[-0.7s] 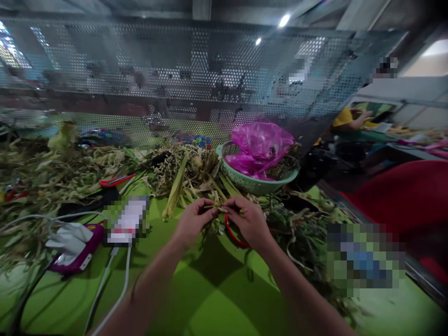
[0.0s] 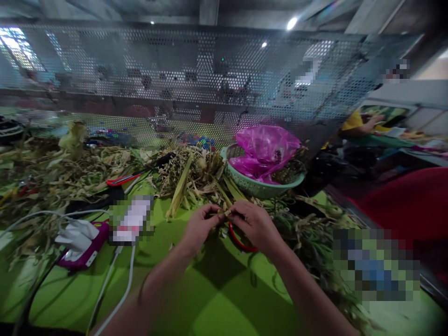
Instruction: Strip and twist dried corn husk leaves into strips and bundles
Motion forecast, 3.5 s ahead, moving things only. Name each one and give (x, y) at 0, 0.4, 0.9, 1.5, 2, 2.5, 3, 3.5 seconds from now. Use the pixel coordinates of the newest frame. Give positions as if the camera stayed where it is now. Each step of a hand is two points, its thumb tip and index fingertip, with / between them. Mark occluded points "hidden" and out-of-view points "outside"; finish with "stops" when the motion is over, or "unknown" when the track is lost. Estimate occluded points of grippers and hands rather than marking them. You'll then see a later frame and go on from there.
small dried plant sprig: (223, 220) (220, 219) (220, 216) (218, 217) (220, 219) (213, 214) (215, 213) (204, 205)
left hand: (227, 215)/(223, 213) (224, 214)/(220, 213) (221, 211)/(217, 210) (220, 209)/(215, 209) (223, 216)/(222, 214) (217, 206)/(211, 204) (217, 206)/(212, 205) (203, 197)/(198, 196)
right hand: (228, 214)/(231, 220) (226, 212)/(227, 213) (223, 210)/(224, 213) (223, 212)/(223, 215) (226, 211)/(226, 212) (213, 218)/(215, 211) (221, 215)/(219, 215) (265, 206)/(259, 205)

